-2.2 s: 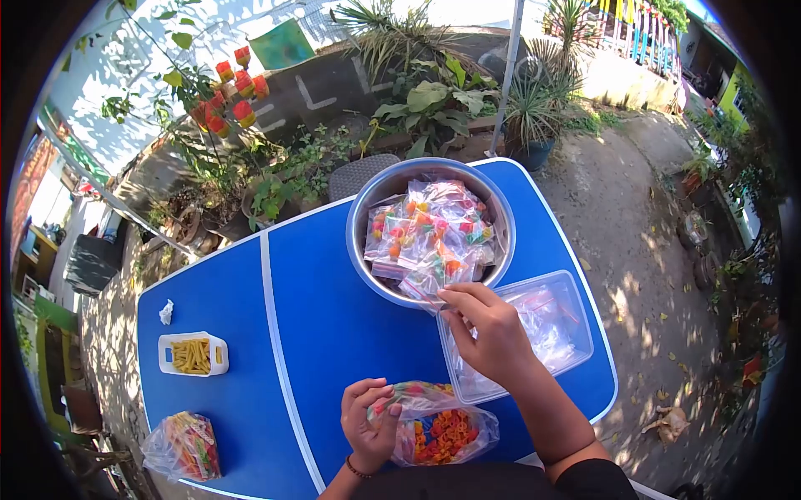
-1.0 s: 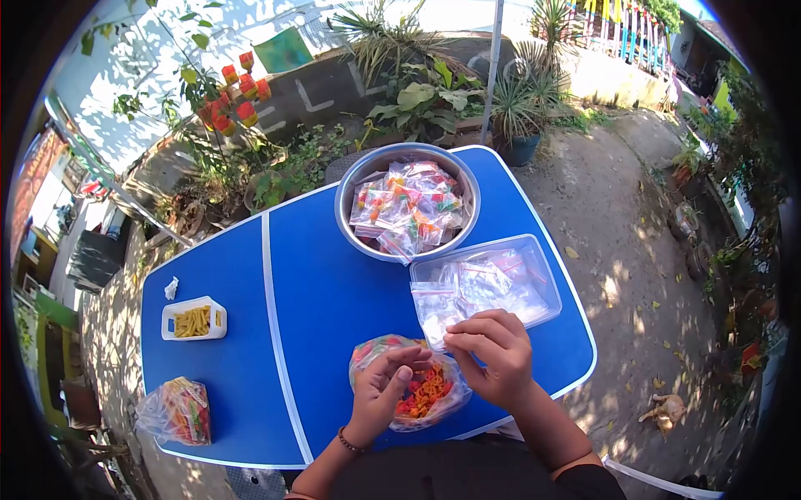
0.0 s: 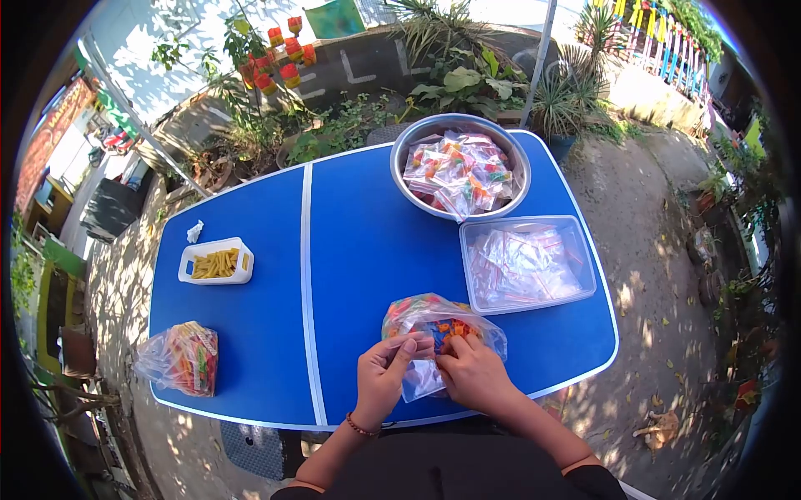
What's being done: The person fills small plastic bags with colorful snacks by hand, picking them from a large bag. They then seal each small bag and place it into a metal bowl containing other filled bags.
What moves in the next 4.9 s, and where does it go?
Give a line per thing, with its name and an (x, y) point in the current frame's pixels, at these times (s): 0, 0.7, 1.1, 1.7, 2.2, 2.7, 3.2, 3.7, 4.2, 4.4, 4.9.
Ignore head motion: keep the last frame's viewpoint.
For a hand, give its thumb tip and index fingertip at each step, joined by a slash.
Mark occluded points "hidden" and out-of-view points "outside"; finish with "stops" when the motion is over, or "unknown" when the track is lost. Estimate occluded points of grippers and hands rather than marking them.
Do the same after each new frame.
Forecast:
small clear zip bag: (421, 367) (428, 360) (432, 363) (424, 350) (424, 349) (430, 358) (428, 354) (429, 354) (428, 352) (434, 355) (440, 360)
red snack piece: hidden (456, 345) (449, 354) (426, 364) (429, 361) hidden hidden hidden hidden hidden hidden
left hand: (410, 342)/(422, 335) (436, 360)/(432, 348) (444, 365)/(439, 351) (427, 345)/(433, 330) (401, 329)/(421, 320) (434, 354)/(434, 342) (433, 354)/(430, 337) (435, 352)/(433, 335) (435, 352)/(433, 332) (442, 359)/(437, 340) (447, 364)/(442, 342)
right hand: (444, 372)/(445, 363) (467, 350)/(473, 341) (462, 355)/(468, 345) (467, 349)/(464, 340) (456, 363)/(453, 349) (473, 350)/(470, 335) (470, 346)/(469, 336) (449, 366)/(458, 358) (459, 354)/(461, 346) (464, 343)/(464, 341) (463, 353)/(460, 344)

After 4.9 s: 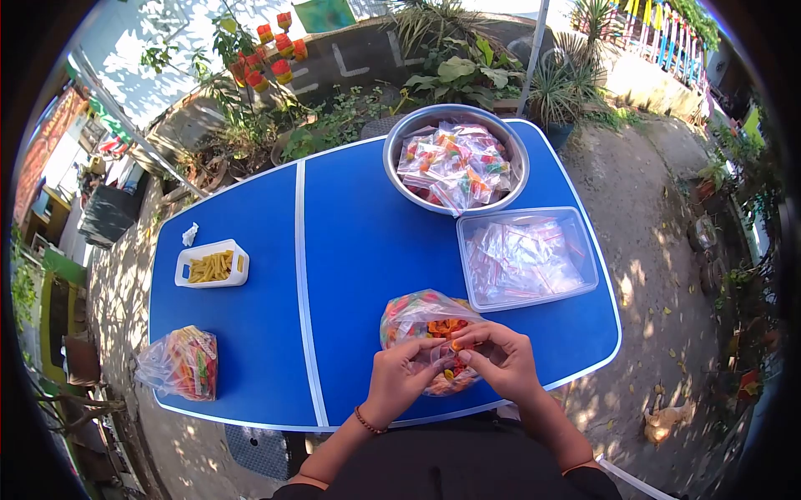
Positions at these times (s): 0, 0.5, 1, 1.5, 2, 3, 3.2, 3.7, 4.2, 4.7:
small clear zip bag: (439, 360) (440, 363) (440, 362) (432, 356) (420, 348) (437, 361) (436, 367) (432, 364) (433, 364) (427, 360)
yellow snack piece: hidden hidden hidden hidden hidden (465, 340) (444, 363) hidden hidden hidden
left hand: (446, 363)/(441, 341) (453, 366)/(449, 345) (450, 371)/(452, 350) (422, 339)/(438, 327) (394, 327)/(409, 318) (444, 363)/(441, 346) (448, 370)/(445, 348) (439, 368)/(432, 347) (438, 370)/(433, 351) (434, 367)/(426, 347)
right hand: (463, 352)/(460, 344) (468, 354)/(466, 343) (469, 360)/(458, 353) (478, 347)/(468, 337) (456, 368)/(463, 337) (468, 349)/(473, 336) (457, 362)/(458, 352) (425, 356)/(423, 330) (422, 358)/(411, 302) (430, 354)/(425, 301)

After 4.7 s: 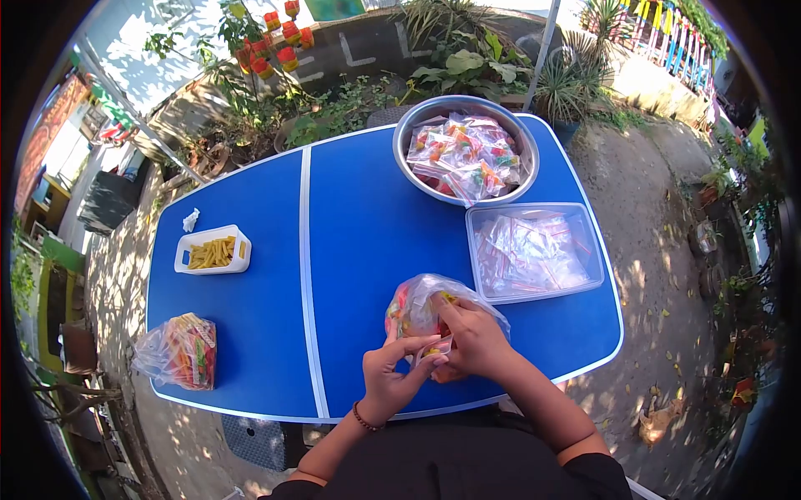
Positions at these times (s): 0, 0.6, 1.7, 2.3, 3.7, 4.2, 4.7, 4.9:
small clear zip bag: (434, 351) (420, 335) (432, 340) (430, 342) (455, 352) (453, 358) stops
left hand: (441, 359)/(434, 338) (424, 328)/(425, 320) (436, 342)/(441, 321) (407, 319)/(425, 309) (440, 345)/(441, 338) (450, 356)/(447, 350) (453, 362)/(448, 357) (454, 367)/(450, 362)
right hand: (435, 345)/(433, 291) (450, 342)/(446, 331) (482, 340)/(473, 330) (465, 336)/(467, 332) (479, 343)/(481, 338) (473, 355)/(476, 350) (467, 365)/(465, 358) (472, 364)/(468, 358)

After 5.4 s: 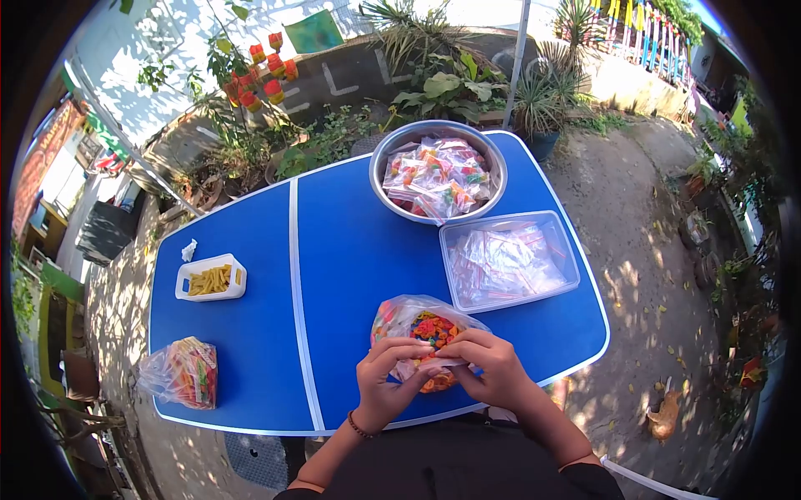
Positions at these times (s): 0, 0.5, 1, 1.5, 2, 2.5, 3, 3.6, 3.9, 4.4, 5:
large plastic bag of colorful snacks: (428, 335) (428, 335) (428, 335) (428, 335) (429, 340) (438, 335) (433, 347) stops
small clear zip bag: (436, 366) (444, 275) (426, 175) stops
left hand: (437, 368)/(426, 351) (423, 314)/(407, 288) (422, 298)/(409, 279) (427, 324)/(415, 303) (403, 337)/(382, 314) (398, 326)/(403, 315) (395, 339)/(401, 320) (423, 360)/(413, 321) (436, 348)/(426, 326) (476, 340)/(474, 325) (485, 337)/(483, 323)
right hand: (449, 365)/(444, 355) (456, 270)/(449, 260) (454, 192)/(459, 164) (441, 287)/(432, 266) (437, 364)/(434, 348) (446, 370)/(449, 359) (440, 358)/(456, 347) (454, 377)/(455, 321) (449, 357)/(446, 329) (490, 327)/(499, 306) (508, 302)/(531, 289)

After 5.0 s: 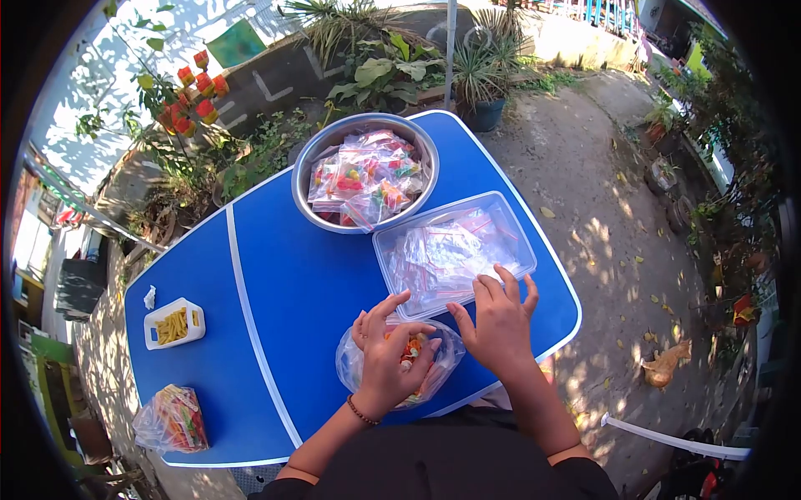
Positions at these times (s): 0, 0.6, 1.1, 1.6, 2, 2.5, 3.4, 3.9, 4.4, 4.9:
small clear zip bag: hidden (392, 323) (375, 366) (369, 379) (381, 384) (375, 381) (383, 381) (384, 384) (376, 383) (362, 379)
left hand: (434, 347)/(428, 334) (407, 353)/(368, 316) (360, 366)/(366, 346) (371, 368)/(371, 356) (391, 384)/(381, 367) (381, 377)/(382, 361) (386, 381)/(383, 367) (390, 384)/(387, 368) (384, 381)/(390, 360) (361, 371)/(366, 357)
right hand: (454, 305)/(480, 284) (423, 342)/(414, 327) (397, 354)/(394, 345) (404, 365)/(404, 355) (395, 375)/(396, 363) (395, 365)/(390, 363) (398, 367)/(394, 358) (397, 385)/(390, 378) (393, 386)/(385, 373) (407, 382)/(398, 366)

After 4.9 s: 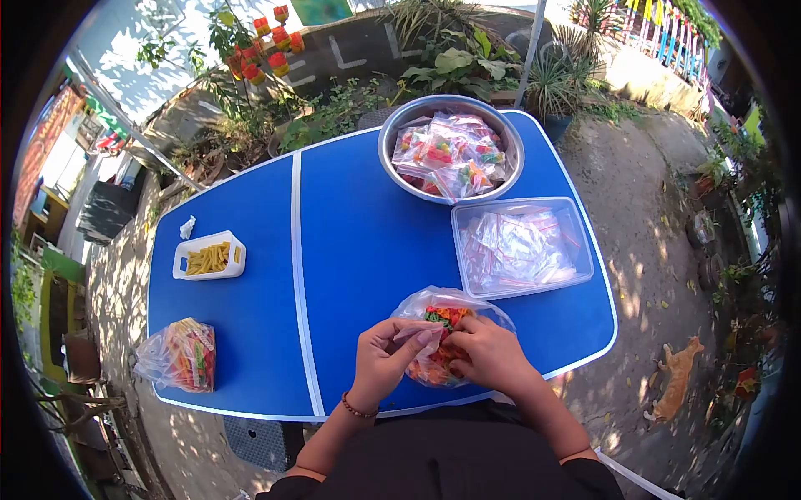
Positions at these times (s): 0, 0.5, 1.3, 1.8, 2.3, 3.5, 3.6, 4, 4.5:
small clear zip bag: (423, 345) (420, 346) (446, 352) (434, 337) (426, 332) (440, 357) (441, 358) (432, 336) (436, 340)
left hand: (424, 336)/(431, 323) (415, 323)/(420, 315) (454, 354)/(458, 337) (440, 335)/(449, 324) (414, 310)/(429, 303) (456, 360)/(455, 338) (457, 359)/(456, 337) (427, 337)/(429, 321) (428, 328)/(442, 314)
right hand: (456, 359)/(451, 341) (464, 347)/(459, 338) (475, 343)/(473, 335) (473, 335)/(469, 322) (474, 343)/(468, 335) (464, 361)/(462, 353) stops

